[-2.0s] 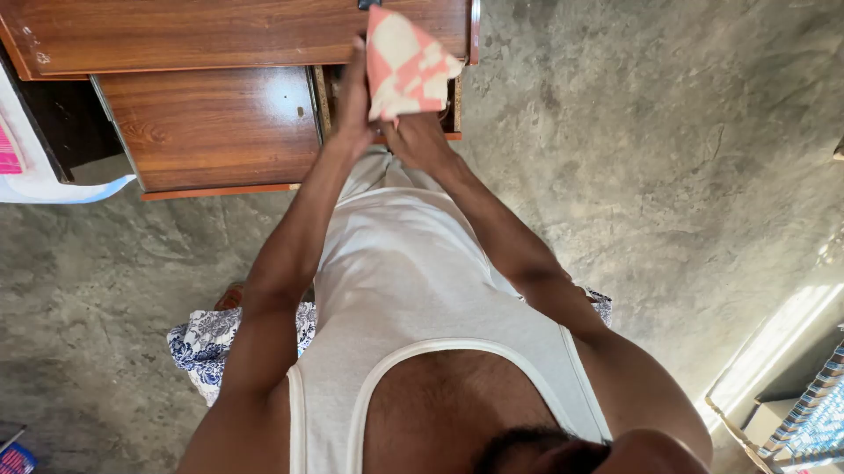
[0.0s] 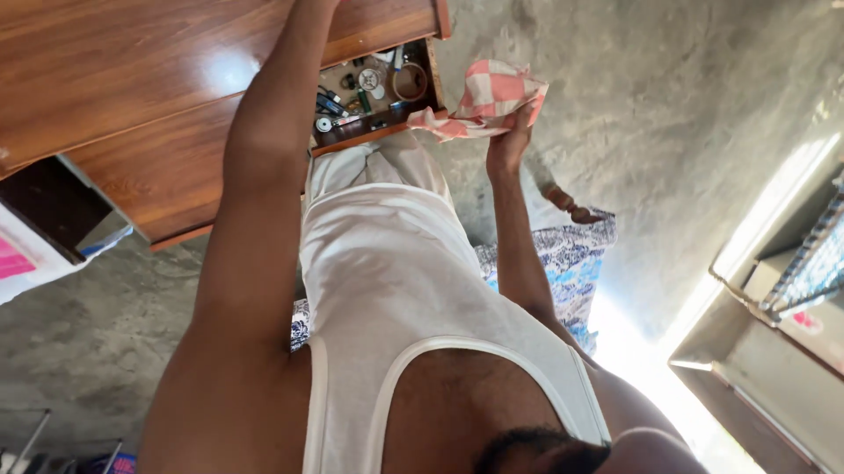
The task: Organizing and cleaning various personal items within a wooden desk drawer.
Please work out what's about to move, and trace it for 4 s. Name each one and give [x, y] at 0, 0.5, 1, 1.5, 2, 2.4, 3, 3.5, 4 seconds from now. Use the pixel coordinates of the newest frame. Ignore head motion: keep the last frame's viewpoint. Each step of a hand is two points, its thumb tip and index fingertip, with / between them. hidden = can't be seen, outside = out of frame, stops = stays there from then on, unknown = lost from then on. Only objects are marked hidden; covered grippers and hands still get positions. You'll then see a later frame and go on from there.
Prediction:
pink and white checkered cloth: [491, 100] [494, 111] [509, 123] [511, 145] [469, 114] [336, 61] [323, 79] [471, 74] [493, 83]
black keypad phone: hidden hidden hidden hidden [328, 73] [302, 98] [266, 62] [201, 31] [202, 39]
right hand: [534, 104]/[522, 86] [544, 112]/[529, 91] [565, 117]/[546, 94] [572, 140]/[552, 118] [502, 101]/[489, 90] [322, 132]/[315, 94] [325, 120]/[318, 98] [530, 69]/[502, 42] [523, 86]/[524, 62]

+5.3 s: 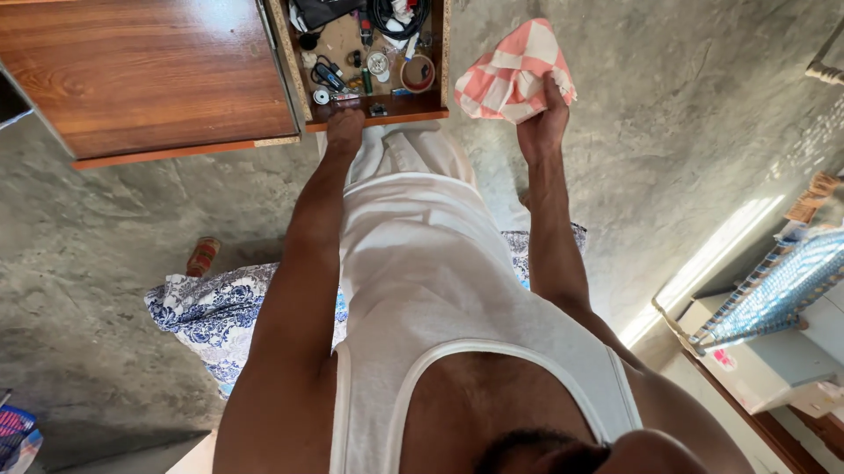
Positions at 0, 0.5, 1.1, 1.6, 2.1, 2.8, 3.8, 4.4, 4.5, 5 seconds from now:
pink and white checkered cloth: [517, 75] [514, 90] [514, 110] [502, 103] [501, 113] [476, 88] [420, 71] [332, 143] [326, 138] [377, 111]
blue smartphone: [324, 9] [324, 9] [352, 16] [350, 1] [347, 8] [371, 71] [314, 115] [304, 55] [301, 54] [318, 110]
left hand: [360, 116]/[359, 121] [356, 125]/[359, 122] [321, 2]/outside [366, 23]/outside [358, 23]/outside [366, 76]/[362, 63] [240, 86]/[315, 62] [275, 83]/[328, 30] [273, 79]/[329, 29] [270, 74]/[337, 33]
right hand: [552, 75]/[541, 60] [549, 90]/[539, 74] [557, 109]/[542, 93] [540, 101]/[527, 88] [536, 110]/[524, 99] [503, 90]/[492, 80] [410, 67]/[404, 58] [314, 159]/[336, 66] [316, 153]/[338, 71] [377, 66]/outside

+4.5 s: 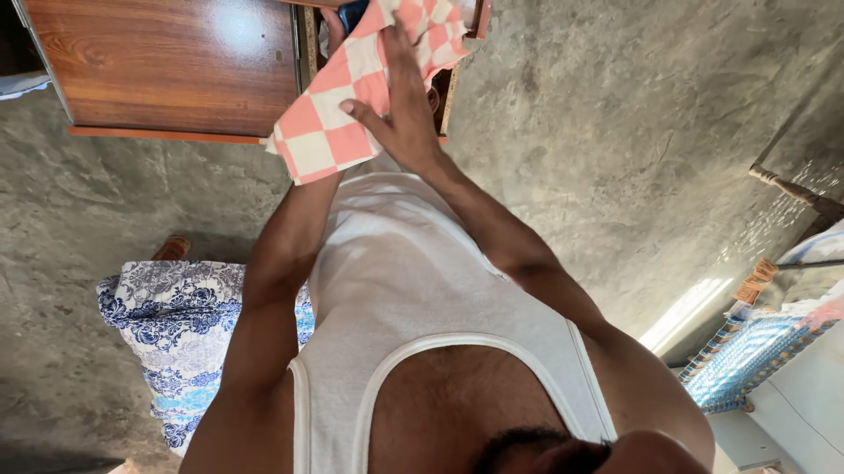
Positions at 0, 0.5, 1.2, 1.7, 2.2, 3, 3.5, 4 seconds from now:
pink and white checkered cloth: [359, 92] [406, 80] [350, 85] [350, 102] [391, 127] [428, 106] [435, 36] hidden
blue smartphone: [352, 18] [356, 67] [362, 55] [366, 48] [363, 47] [442, 55] hidden hidden
left hand: [323, 32]/[378, 8] [325, 21]/[386, 9] [335, 27]/[373, 6] [312, 28]/[364, 19] outside [364, 33]/[371, 45] [320, 98]/[330, 111] [333, 89]/[331, 80]
right hand: [345, 105]/[385, 33] [416, 38]/outside [354, 81]/[379, 14] [368, 112]/[357, 68] [392, 117]/[395, 86] [450, 90]/[442, 92] [459, 7]/[443, 5] unknown

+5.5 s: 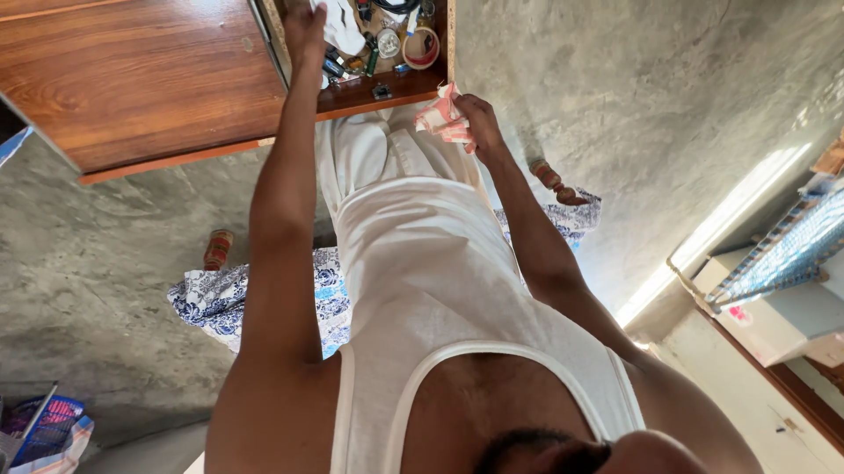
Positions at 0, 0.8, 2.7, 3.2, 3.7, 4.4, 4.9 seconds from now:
pink and white checkered cloth: [446, 118] [392, 77] [415, 52] [456, 87] [462, 98] [393, 118] [367, 179]
crumpled white fabric piece: [340, 25] [343, 28] outside hidden hidden hidden hidden
coiled black cable: [397, 5] [397, 5] [397, 5] [397, 5] [397, 5] [397, 5] [423, 8]
left hand: [323, 5]/[318, 5] [329, 30]/[326, 18] outside unknown
right hand: [456, 96]/[452, 109] [369, 40]/outside [421, 9]/[416, 13] [474, 75]/[466, 70] [476, 95]/[477, 83] [422, 81]/[423, 75] outside

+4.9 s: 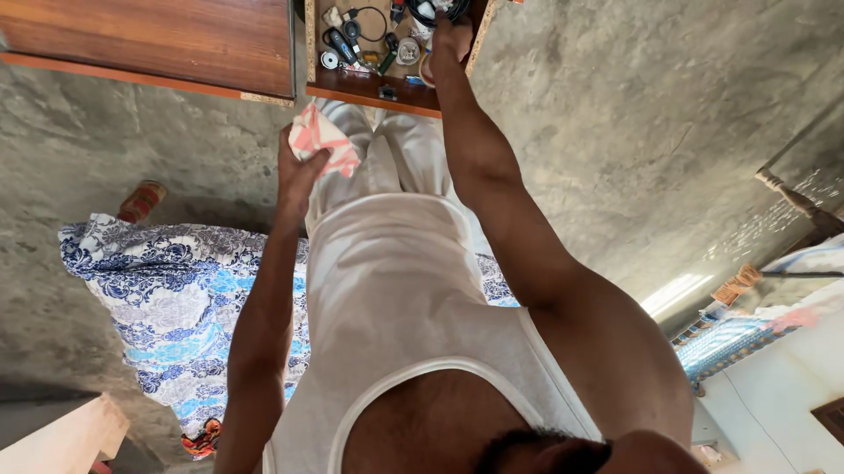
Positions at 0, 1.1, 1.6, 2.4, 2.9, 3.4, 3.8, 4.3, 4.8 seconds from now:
pink and white checkered cloth: [320, 140] [331, 119] [324, 111] [328, 105] [315, 121] [322, 113] [316, 125] [305, 151] [317, 136]
coiled black cable: [437, 11] [414, 37] hidden hidden hidden hidden hidden hidden hidden
small white and red item: hidden hidden [453, 10] [453, 10] outside outside hidden hidden hidden
black and red tool bundle: [397, 9] [397, 9] [397, 9] [397, 9] [397, 9] [397, 9] [397, 9] outside [394, 3]
left hand: [327, 149]/[306, 119] [337, 129]/[318, 97] [332, 122]/[307, 86] [332, 114]/[314, 77] [319, 131]/[301, 95] [327, 124]/[307, 88] [322, 134]/[302, 103] [309, 158]/[291, 129] [323, 142]/[302, 113]
right hand: [439, 12]/[451, 12] [433, 50]/[433, 39] unknown

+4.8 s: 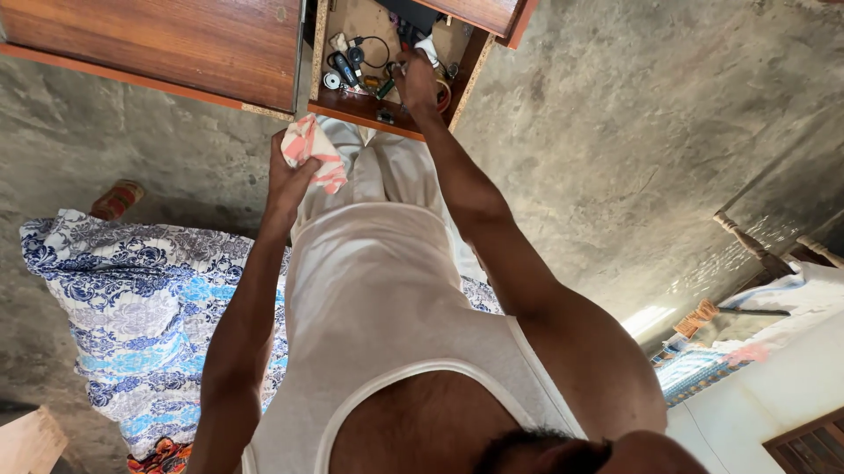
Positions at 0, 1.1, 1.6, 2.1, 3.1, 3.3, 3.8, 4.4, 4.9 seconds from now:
pink and white checkered cloth: [313, 151] [310, 163] [316, 157] [314, 152] [298, 170] [304, 166] [309, 154] stops
flat dark gray notebook: [411, 11] [411, 11] [411, 11] [411, 11] [391, 34] [398, 40] [389, 77] hidden hidden
left hand: [318, 159]/[299, 128] [315, 171]/[297, 139] [321, 167]/[299, 134] [318, 164]/[296, 129] [304, 178]/[284, 147] [307, 174]/[289, 141] [312, 165]/[295, 129] stops
right hand: [397, 66]/[399, 55] [398, 61]/[405, 62] [422, 19]/[425, 3] unknown

